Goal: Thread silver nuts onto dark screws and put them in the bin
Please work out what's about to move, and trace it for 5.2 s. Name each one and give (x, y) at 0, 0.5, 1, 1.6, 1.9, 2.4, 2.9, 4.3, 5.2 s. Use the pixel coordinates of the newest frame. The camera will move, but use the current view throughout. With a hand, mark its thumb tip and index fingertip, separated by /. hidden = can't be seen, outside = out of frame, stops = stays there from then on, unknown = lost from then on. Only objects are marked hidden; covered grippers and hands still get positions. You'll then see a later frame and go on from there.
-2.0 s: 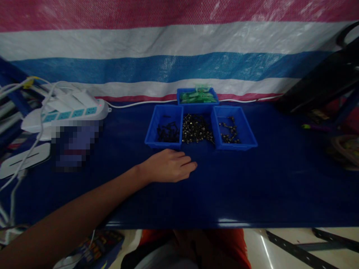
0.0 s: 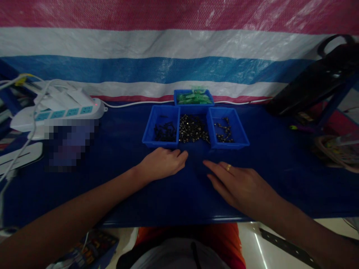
right hand: (214, 181)/(204, 165) (195, 152)/(193, 139) (193, 154)/(190, 149) (193, 157)/(191, 154) (195, 155)/(194, 153) (196, 160)/(194, 159) (196, 159)/(196, 158) (197, 159)/(196, 158) (197, 156)/(197, 155)

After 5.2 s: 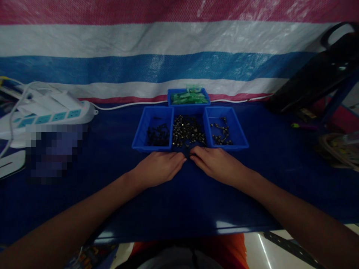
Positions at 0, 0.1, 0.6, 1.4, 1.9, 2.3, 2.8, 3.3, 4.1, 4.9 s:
left hand: (184, 163)/(178, 165) (184, 164)/(178, 165) (186, 166)/(188, 162) (187, 166)/(184, 164) (185, 166)/(185, 162) (187, 168)/(184, 164) (186, 170)/(180, 167) (184, 167)/(187, 160) (185, 170)/(188, 166) (183, 165)/(181, 167)
right hand: (193, 160)/(193, 159) (193, 160)/(194, 161) (194, 162)/(197, 165) (194, 164)/(197, 168) (195, 164)/(197, 166) (195, 164)/(199, 166) (194, 163)/(198, 165) (194, 164)/(195, 166) (213, 196)/(240, 204) (193, 167)/(192, 162)

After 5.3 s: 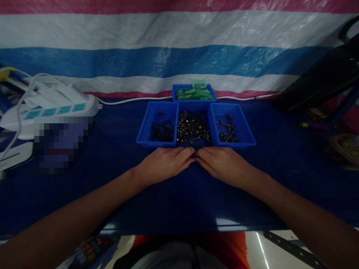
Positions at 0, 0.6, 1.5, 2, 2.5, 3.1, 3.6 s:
left hand: (191, 162)/(190, 155) (188, 160)/(182, 161) (190, 162)/(183, 162) (189, 162)/(182, 163) (189, 161)/(184, 162) (191, 164)/(182, 165) (192, 171)/(180, 172)

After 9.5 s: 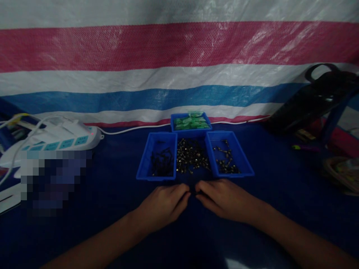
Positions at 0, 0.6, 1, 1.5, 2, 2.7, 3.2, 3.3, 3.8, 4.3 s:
small dark screw: (193, 194) (194, 195) (196, 196) (197, 202) (195, 195) (194, 193) (195, 195) (195, 194) hidden hidden
left hand: (188, 197)/(188, 197) (191, 201)/(190, 198) (192, 203)/(195, 200) (194, 206)/(196, 204) (191, 200)/(192, 196) (190, 199)/(192, 194) (191, 199)/(193, 195) (191, 199)/(193, 195) (189, 201)/(192, 198) (188, 199)/(191, 198)

